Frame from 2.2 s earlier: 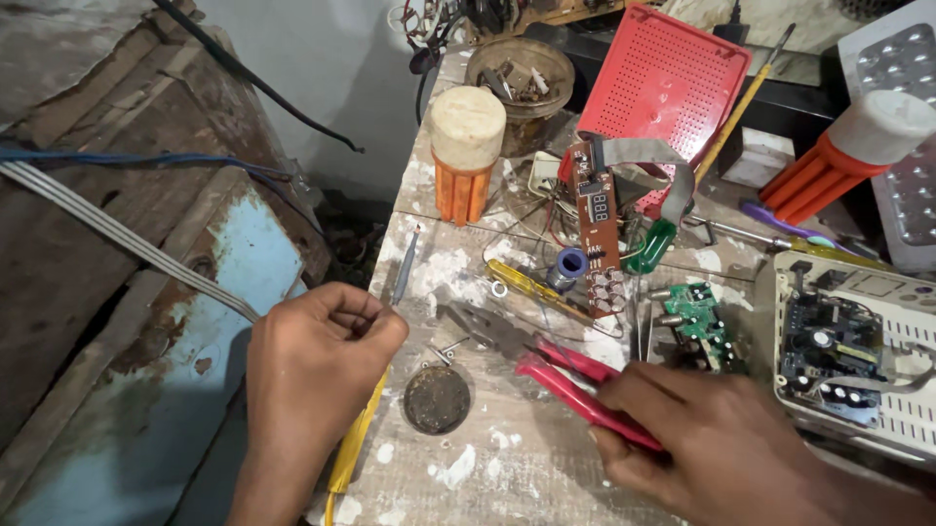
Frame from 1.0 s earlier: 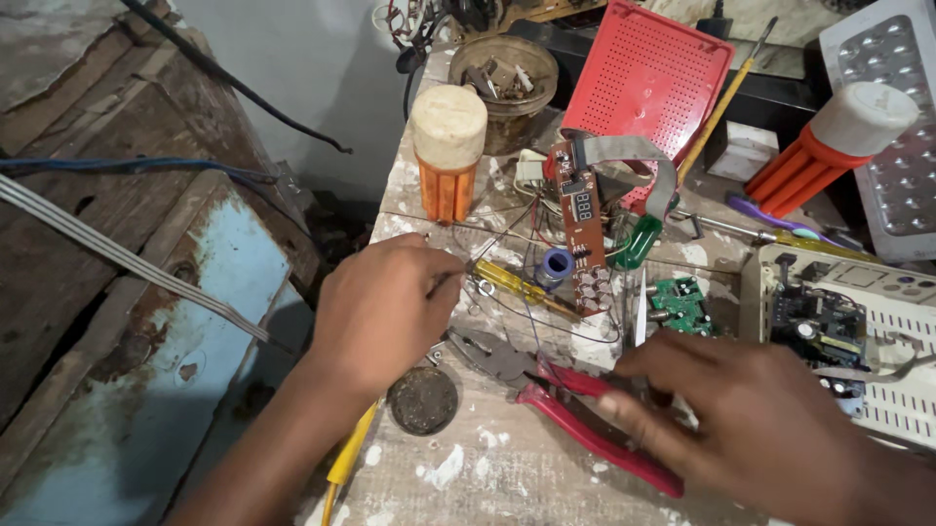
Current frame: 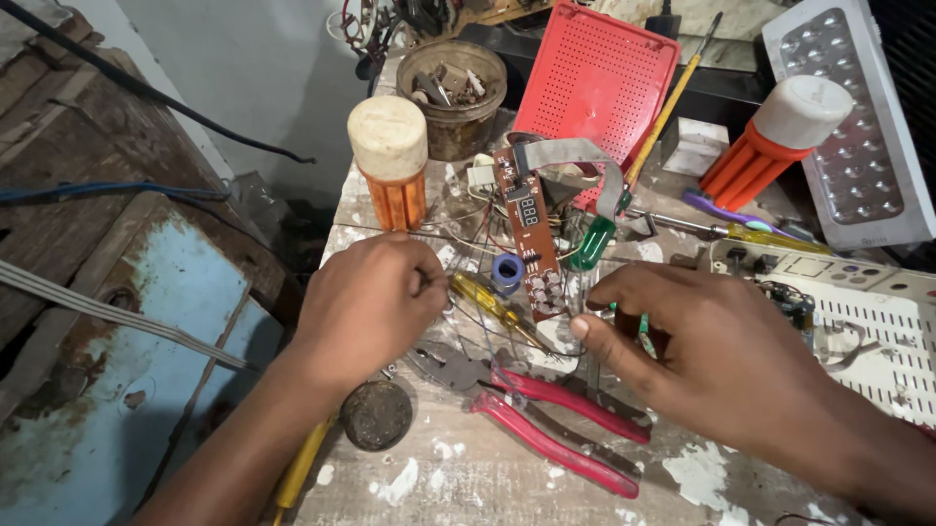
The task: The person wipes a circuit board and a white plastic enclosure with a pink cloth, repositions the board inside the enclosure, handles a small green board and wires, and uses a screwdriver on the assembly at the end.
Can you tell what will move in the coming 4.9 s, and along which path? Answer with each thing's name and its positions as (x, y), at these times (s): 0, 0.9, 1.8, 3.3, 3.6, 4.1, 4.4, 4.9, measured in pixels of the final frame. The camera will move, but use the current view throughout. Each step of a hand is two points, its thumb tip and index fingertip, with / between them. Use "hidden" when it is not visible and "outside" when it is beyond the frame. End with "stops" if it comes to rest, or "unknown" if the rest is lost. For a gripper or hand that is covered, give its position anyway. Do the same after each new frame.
black circuit board: (787, 307) (787, 307) (787, 307) (787, 307) (787, 307) (786, 324) (766, 317) (760, 319)
white plastic enclosure: (856, 333) (856, 333) (856, 333) (764, 404) (794, 387) stops
thin wire strand: (456, 300) (449, 270) (677, 260) (796, 273) (878, 276) hidden hidden hidden
left hand: (437, 290)/(429, 284) (430, 270)/(451, 295) (617, 278)/(620, 292) (716, 311)/(697, 301) (747, 284)/(723, 278) (746, 274)/(719, 272) (739, 265)/(718, 262) (739, 267)/(712, 260)
right hand: (581, 330)/(596, 308) (463, 293)/(459, 270) (742, 285)/(726, 266) (870, 330)/(860, 311) (918, 273)/(909, 278) (820, 326)/(807, 309) (792, 335)/(793, 320) (785, 331)/(797, 315)

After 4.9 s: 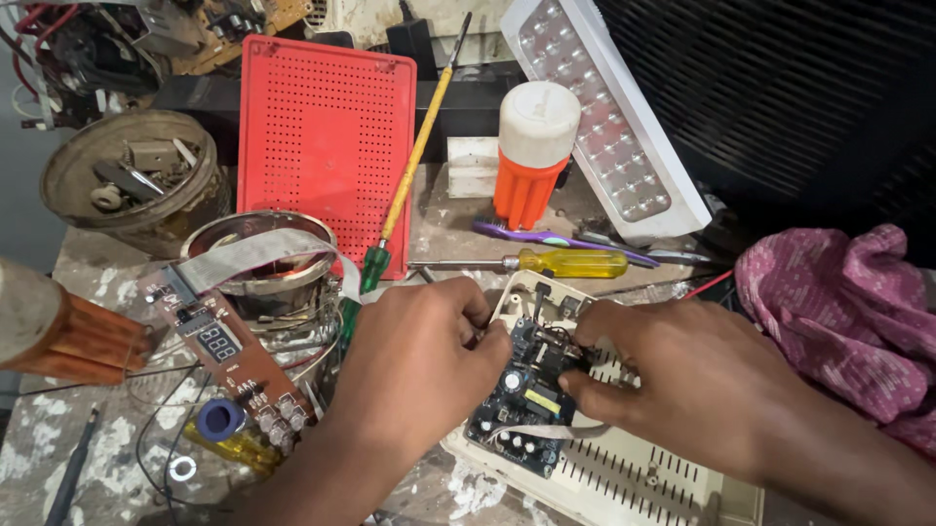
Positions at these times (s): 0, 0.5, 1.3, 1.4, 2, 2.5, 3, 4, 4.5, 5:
black circuit board: (529, 397) (541, 403) (541, 415) (539, 414) (547, 413) (547, 414) (542, 403) (563, 386) (564, 379) (557, 380)
left hand: (504, 330)/(481, 323) (511, 340)/(512, 316) (516, 345)/(510, 332) (516, 346)/(510, 333) (524, 344)/(523, 323) (523, 348)/(521, 327) (511, 342)/(515, 329) (521, 328)/(519, 329) (532, 326)/(526, 314) (501, 321)/(497, 303)
right hand: (571, 391)/(591, 354) (571, 387)/(599, 352) (586, 336)/(532, 315) (575, 347)/(534, 331) (577, 335)/(550, 312) (592, 326)/(557, 305) (587, 334)/(558, 308) (611, 320)/(621, 304) (586, 356)/(621, 334) (564, 412)/(585, 365)

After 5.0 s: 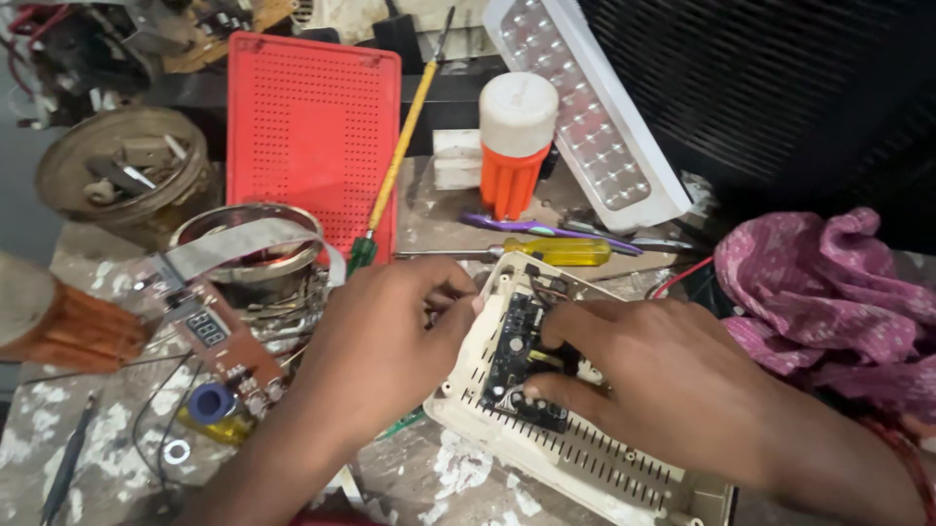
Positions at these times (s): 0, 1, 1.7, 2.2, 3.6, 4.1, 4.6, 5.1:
left hand: (472, 305)/(470, 288) (474, 314)/(465, 307) (477, 311)/(465, 310) (482, 315)/(463, 314) (481, 341)/(465, 317) stops
right hand: (534, 392)/(557, 348) (529, 377)/(555, 355) (515, 374)/(550, 359) (601, 317)/(567, 299) (540, 377)/(552, 338) (537, 384)/(550, 349) (535, 383)/(554, 350) (606, 310)/(617, 293)

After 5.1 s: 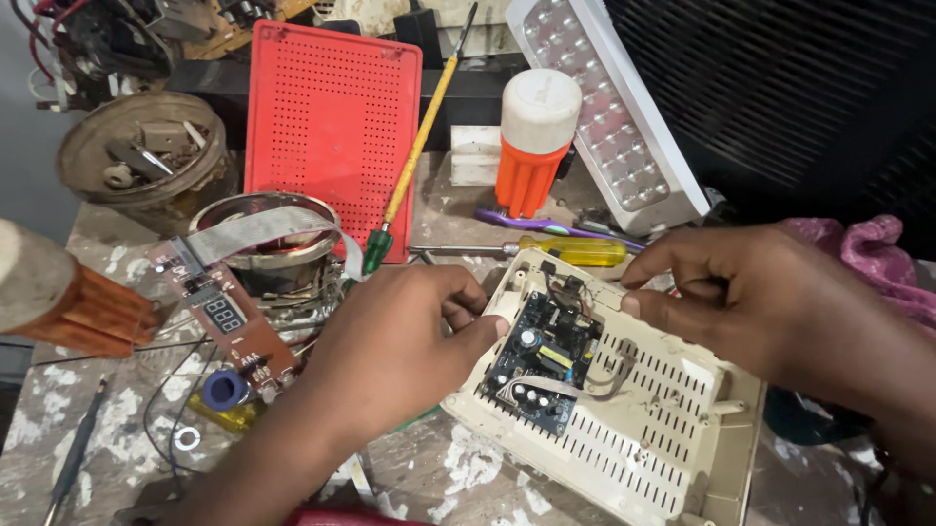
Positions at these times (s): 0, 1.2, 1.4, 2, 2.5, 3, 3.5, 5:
thin wire strand: (603, 286) hidden hidden (603, 309) (609, 299) (616, 289) (622, 280) hidden
left hand: (499, 334)/(481, 312) (518, 356)/(527, 317) (523, 352)/(531, 317) (513, 359)/(518, 328) (513, 361)/(519, 328) unknown
right hand: (623, 312)/(634, 296) (619, 345)/(595, 320) (607, 343)/(596, 322) (628, 341)/(623, 317) (618, 348)/(598, 320) (621, 347)/(607, 323) (653, 294)/(653, 280) (620, 351)/(603, 324)

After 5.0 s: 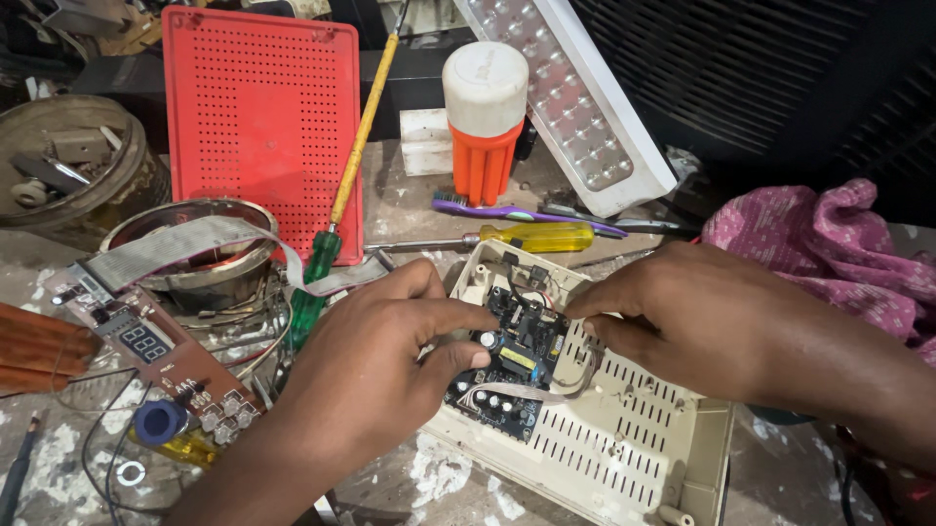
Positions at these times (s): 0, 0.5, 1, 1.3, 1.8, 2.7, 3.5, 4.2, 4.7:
black circuit board: (513, 361) (512, 362) (511, 362) (511, 362) (512, 362) (511, 362) (510, 368) (535, 409) (535, 409)
thin wire strand: hidden hidden hidden hidden hidden hidden hidden (523, 261) (509, 296)
left hand: (482, 363)/(490, 322) (479, 360)/(493, 317) (480, 357)/(489, 322) (477, 360)/(489, 322) (477, 360)/(489, 321) (474, 355)/(489, 319) (500, 346)/(493, 272) (501, 301)/(499, 270) (497, 322)/(493, 294)
right hand: (587, 343)/(571, 314) (582, 340)/(570, 319) (582, 343)/(573, 319) (581, 341)/(569, 317) (581, 340)/(569, 316) (583, 341)/(571, 314) (634, 213)/(540, 243) (550, 257)/(512, 233) (530, 286)/(487, 261)

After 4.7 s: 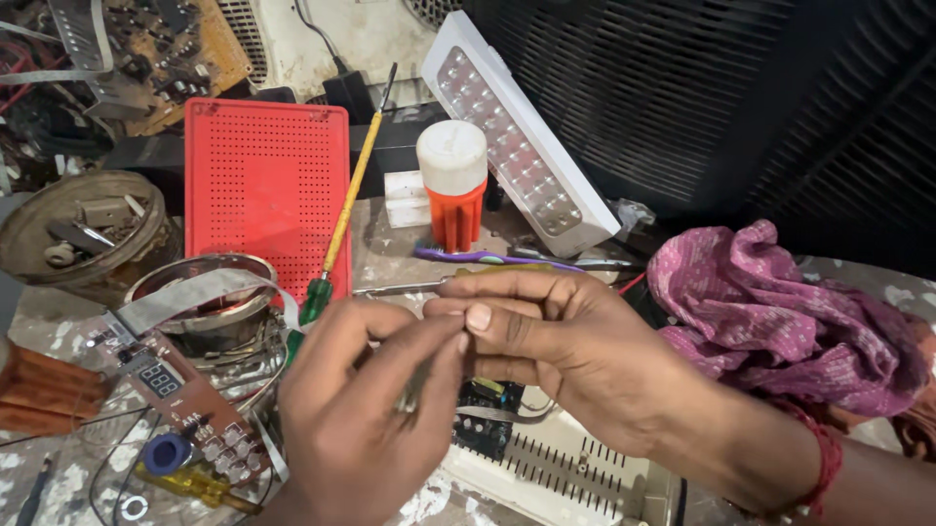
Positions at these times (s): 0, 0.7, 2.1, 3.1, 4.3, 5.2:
black circuit board: (487, 412) (487, 412) (481, 386) (482, 381) (484, 382) (482, 392)
thin wire strand: (465, 319) (469, 317) (539, 311) hidden hidden hidden
left hand: (454, 339)/(447, 314) (452, 333)/(456, 314) (456, 360)/(451, 333) (474, 382)/(465, 354) (475, 385)/(467, 347) (429, 315)/(424, 290)
right hand: (482, 309)/(451, 293) (486, 333)/(478, 307) (567, 331)/(556, 322) (549, 359)/(538, 342) (551, 356)/(540, 336) (542, 288)/(518, 261)

